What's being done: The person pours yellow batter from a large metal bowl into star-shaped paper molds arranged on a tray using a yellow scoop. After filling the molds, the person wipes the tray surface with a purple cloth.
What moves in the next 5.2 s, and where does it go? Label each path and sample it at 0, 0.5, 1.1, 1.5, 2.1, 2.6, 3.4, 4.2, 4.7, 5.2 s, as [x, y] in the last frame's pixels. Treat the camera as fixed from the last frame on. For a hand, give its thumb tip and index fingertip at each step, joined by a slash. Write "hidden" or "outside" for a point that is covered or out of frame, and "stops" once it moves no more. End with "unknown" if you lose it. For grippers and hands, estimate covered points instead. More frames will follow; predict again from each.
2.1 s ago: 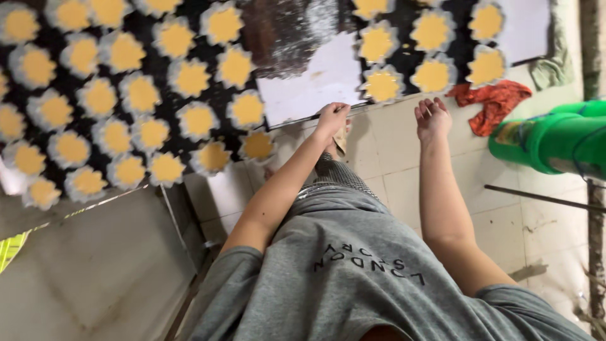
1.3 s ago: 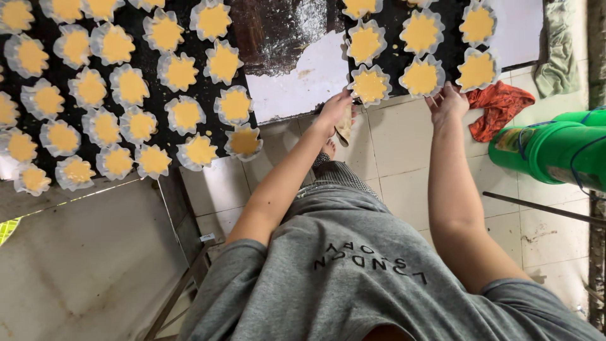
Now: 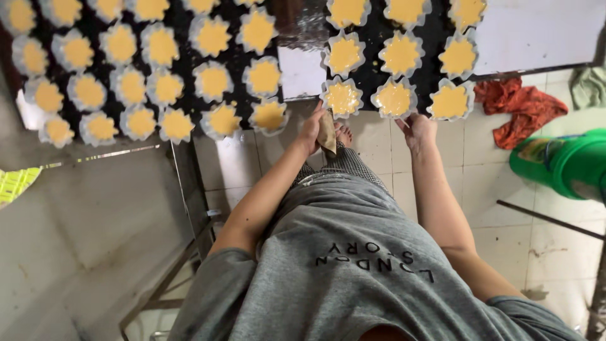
small black tray of batter-filled molds: [401, 55] [360, 59] [352, 30] stops
small brown folded scrap: [328, 133] [310, 141] [307, 154] [335, 171] [462, 166] [564, 119] hidden outside outside outside
left hand: [324, 109]/[322, 100] [297, 120]/[304, 120] [303, 135]/[314, 139] [345, 155]/[353, 141] [477, 155]/[481, 154] [572, 99]/[582, 115] outside outside outside outside
right hand: [412, 114]/[412, 106] [383, 114]/[383, 110] [380, 132]/[377, 128] [354, 156]/[348, 149] [458, 173]/[453, 174] [573, 114]/[588, 112] outside outside outside outside

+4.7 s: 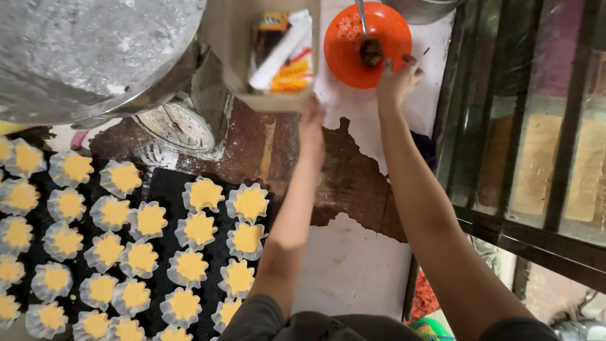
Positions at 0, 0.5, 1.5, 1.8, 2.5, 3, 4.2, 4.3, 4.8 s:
purple cloth: [423, 152] [408, 143] outside outside outside outside outside outside outside
left hand: [322, 112]/[311, 97] [337, 176]/[323, 146] outside outside outside outside outside outside outside
right hand: [389, 61]/[410, 59] [391, 161]/[399, 143] outside outside outside outside outside outside outside

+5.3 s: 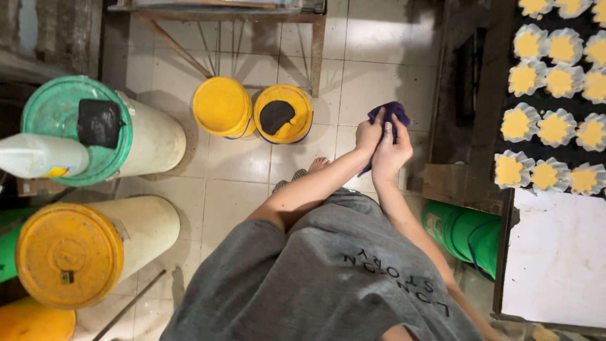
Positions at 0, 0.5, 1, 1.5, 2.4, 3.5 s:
purple cloth: [388, 121] [419, 132] [404, 120] [418, 169] [526, 270] [572, 246]
left hand: [381, 106]/[381, 126] [402, 130]/[407, 124] [401, 130]/[397, 131] [404, 197]/[424, 183] [451, 216]/[468, 196] [364, 79]/[367, 65]
right hand: [388, 125]/[394, 118] [432, 131]/[433, 107] [455, 150]/[456, 132] [439, 161]/[432, 159] [540, 267]/[549, 279] [405, 54]/[414, 34]

